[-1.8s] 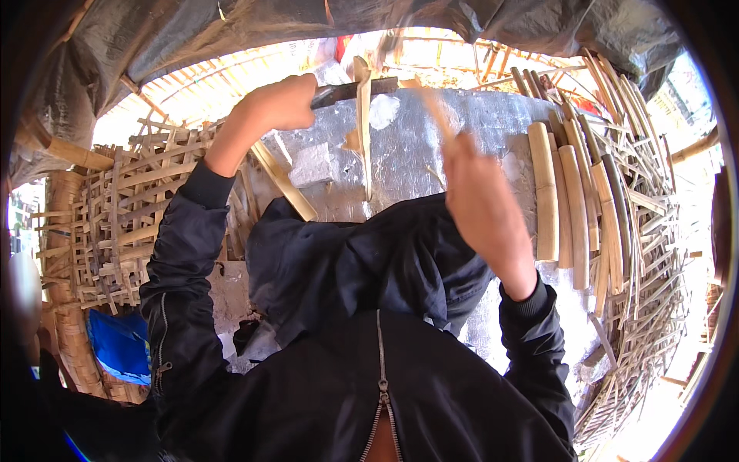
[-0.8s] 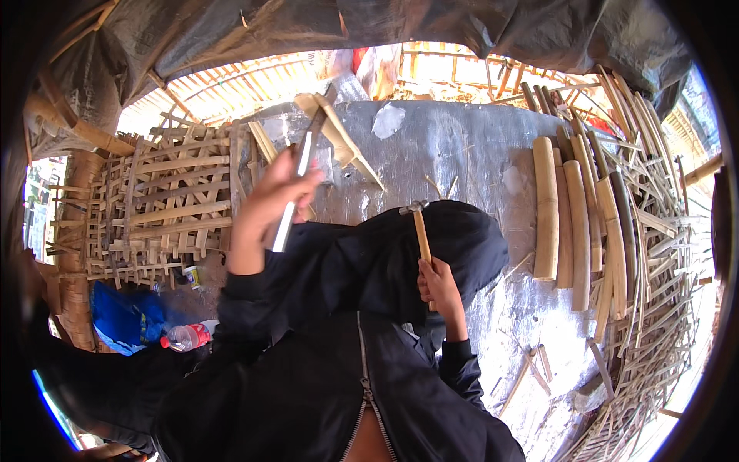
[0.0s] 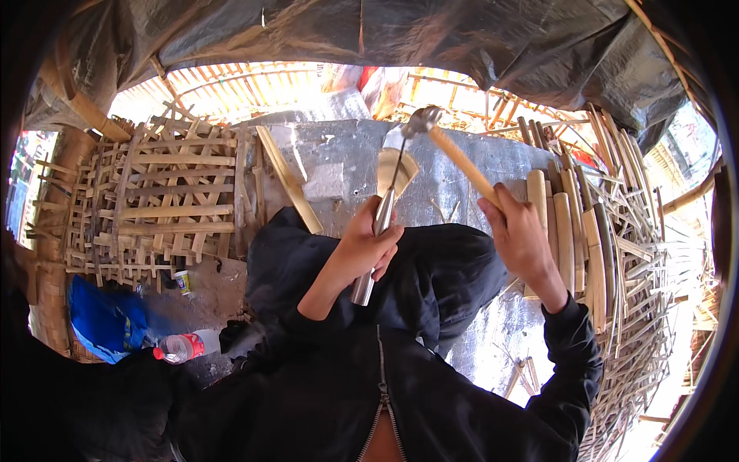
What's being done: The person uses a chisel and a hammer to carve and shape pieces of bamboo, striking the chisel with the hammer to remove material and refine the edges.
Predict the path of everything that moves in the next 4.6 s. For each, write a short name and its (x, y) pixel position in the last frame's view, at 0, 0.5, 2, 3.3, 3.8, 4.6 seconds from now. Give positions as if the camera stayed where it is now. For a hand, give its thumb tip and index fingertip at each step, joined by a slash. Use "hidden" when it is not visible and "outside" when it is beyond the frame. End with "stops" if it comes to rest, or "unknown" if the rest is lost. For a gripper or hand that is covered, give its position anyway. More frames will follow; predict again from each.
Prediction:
wooden-handled hammer: (468, 167) (492, 153) (531, 126) (471, 184) (461, 202) (455, 163)
steel-handled chisel knife: (385, 211) (400, 226) (387, 214) (389, 214) (376, 205) (380, 200)
partly split bamboo piece: (396, 173) (410, 189) (402, 177) (409, 176) (392, 170) (398, 165)
left hand: (403, 227)/(394, 220) (416, 244)/(405, 236) (400, 230)/(400, 216) (402, 227)/(405, 208) (390, 222)/(393, 204) (391, 214)/(395, 199)
right hand: (484, 201)/(495, 203) (502, 186)/(510, 181) (521, 175)/(529, 179) (494, 204)/(504, 204) (486, 215)/(496, 215) (474, 185)/(483, 189)

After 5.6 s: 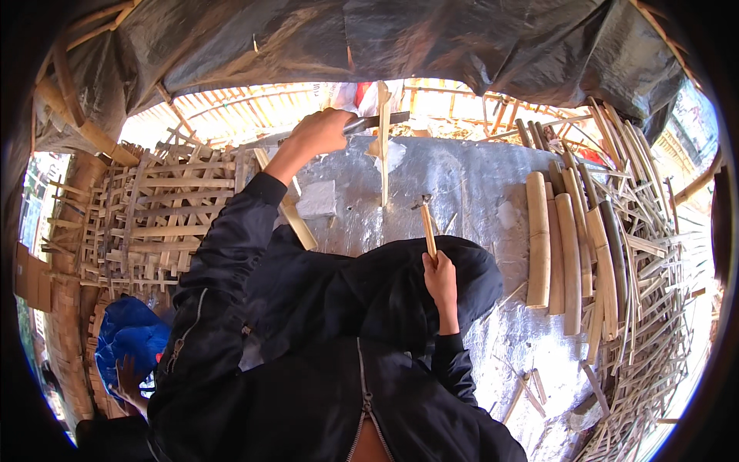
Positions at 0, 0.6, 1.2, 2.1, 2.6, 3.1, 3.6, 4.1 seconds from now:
steel-handled chisel knife: (358, 125) (363, 154) (323, 144) (285, 147) (343, 138) (334, 94) (340, 87) (344, 91)
partly split bamboo piece: (383, 141) (390, 156) (346, 153) (315, 151) (367, 148) (360, 112) (362, 106) (366, 108)
left hand: (337, 135)/(348, 123) (340, 161)/(356, 145) (298, 160)/(307, 155) (272, 163)/(275, 158) (325, 149)/(333, 141) (327, 100)/(328, 93) (338, 91)/(333, 88) (342, 99)/(334, 96)

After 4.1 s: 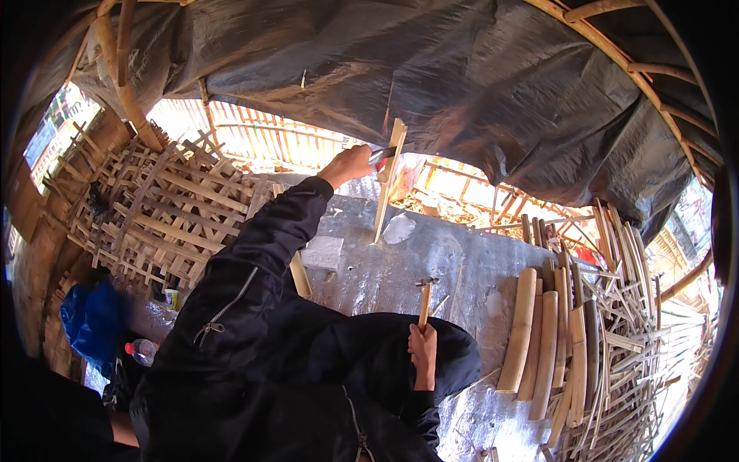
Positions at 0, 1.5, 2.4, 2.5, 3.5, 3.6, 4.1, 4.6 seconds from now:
wooden-handled hammer: (424, 310) (425, 311) (429, 294) (446, 267) (395, 253) (394, 253) (407, 251) (427, 258)
steel-handled chisel knife: (374, 157) (348, 165) (377, 198) (361, 198) (334, 223) (333, 225) (343, 212) (353, 213)
partly split bamboo piece: (389, 179) (371, 182) (391, 223) (378, 219) (369, 232) (369, 231) (380, 229) (385, 232)
left hand: (370, 165)/(363, 159) (331, 183)/(329, 183) (355, 206)/(357, 200) (340, 207)/(343, 203) (324, 235)/(316, 222) (324, 239)/(312, 229) (319, 222)/(315, 211) (323, 219)/(323, 207)
right hand: (412, 325)/(414, 332) (412, 327)/(415, 335) (417, 314)/(419, 323) (431, 294)/(431, 303) (393, 284)/(402, 285) (393, 283)/(402, 284) (401, 281)/(409, 286) (427, 289)/(436, 292)

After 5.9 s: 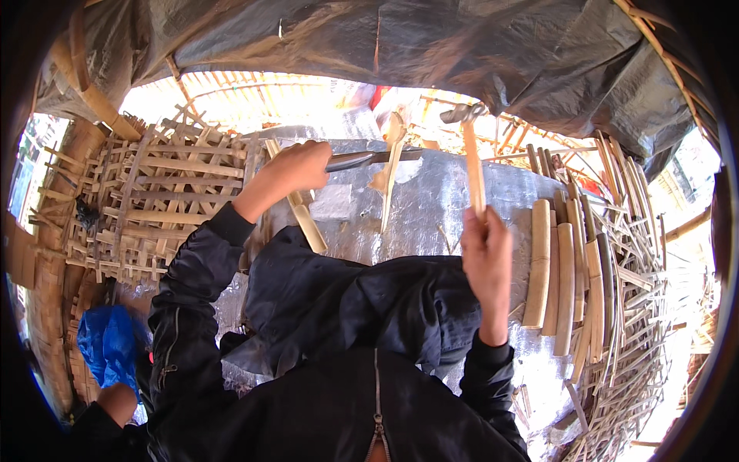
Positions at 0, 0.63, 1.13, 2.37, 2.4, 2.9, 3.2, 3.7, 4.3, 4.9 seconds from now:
wooden-handled hammer: (476, 179) (537, 163) (546, 175) (494, 164) (504, 153) (515, 137) (474, 185) (509, 151) (500, 145) (460, 191)
left hand: (322, 175)/(316, 164) (328, 176)/(325, 166) (323, 175)/(320, 166) (325, 164)/(324, 157) (323, 165)/(322, 158) (322, 165)/(319, 157) (327, 163)/(325, 156) (326, 163)/(324, 157) (323, 164)/(322, 156) (331, 164)/(331, 158)
right hand: (470, 212)/(477, 233) (512, 213)/(511, 227) (504, 217)/(506, 227) (487, 208)/(495, 217) (492, 197)/(500, 208) (491, 184)/(499, 198) (483, 210)/(493, 218) (500, 189)/(507, 201) (476, 196)/(484, 205) (470, 215)/(479, 221)

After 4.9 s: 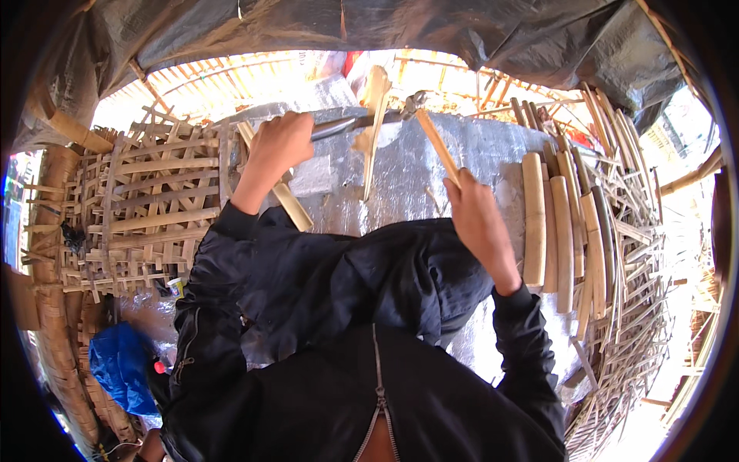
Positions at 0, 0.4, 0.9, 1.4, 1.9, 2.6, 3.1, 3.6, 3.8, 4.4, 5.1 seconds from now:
wooden-handled hammer: (440, 150) (431, 160) (425, 171) (417, 196) (412, 178) (489, 94) (451, 150) (470, 139) (419, 197) (413, 253) (419, 250)
steel-handled chisel knife: (334, 127) (338, 135) (329, 127) (323, 129) (327, 128) (335, 130) (346, 130) (334, 130) (340, 126) (318, 190) (326, 252)
partly split bamboo piece: (373, 131) (380, 137) (370, 129) (365, 127) (368, 124) (376, 127) (387, 130) (375, 127) (382, 125) (346, 165) (331, 209)
left hand: (299, 138)/(299, 132) (302, 144)/(303, 137) (295, 141)/(295, 133) (293, 141)/(292, 131) (292, 143)/(292, 133) (298, 140)/(299, 133) (306, 140)/(307, 134) (300, 140)/(299, 134) (308, 138)/(306, 133) (318, 224)/(302, 229) (348, 256)/(335, 265)
right hand: (454, 175)/(464, 180) (447, 186)/(457, 190) (440, 196)/(452, 198) (438, 207)/(451, 211) (433, 198)/(447, 203) (462, 150)/(471, 160) (455, 180)/(463, 186) (458, 180)/(465, 186) (428, 216)/(437, 225) (401, 273)/(409, 279) (413, 257)/(424, 268)

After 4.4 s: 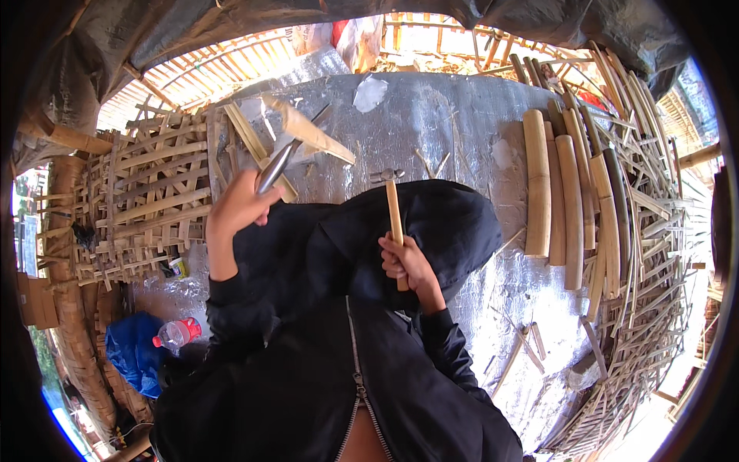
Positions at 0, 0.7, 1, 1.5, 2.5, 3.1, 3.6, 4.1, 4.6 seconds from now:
wooden-handled hammer: (395, 219) (404, 216) (405, 216) (406, 224) (395, 216) (401, 203) (401, 201) (398, 197) (394, 196)
steel-handled chisel knife: (283, 159) (296, 221) (286, 220) (290, 215) (285, 221) (353, 181) (345, 180) (296, 178) (292, 160)
partly split bamboo piece: (309, 132) (299, 177) (286, 178) (284, 177) (282, 185) (373, 156) (360, 150) (290, 123) (300, 104)
left hand: (284, 194)/(270, 199) (318, 224)/(306, 234) (298, 212)/(293, 224) (299, 207)/(294, 220) (308, 225)/(299, 230) (347, 195)/(346, 183) (350, 187)/(348, 182) (308, 203)/(311, 190) (297, 176)/(315, 159)
right hand: (382, 241)/(392, 247) (397, 224)/(410, 235) (400, 225)/(412, 238) (406, 231)/(409, 243) (385, 238)/(390, 242) (388, 215)/(394, 216) (391, 217)/(395, 216) (390, 217)/(393, 216) (384, 218)/(387, 217)

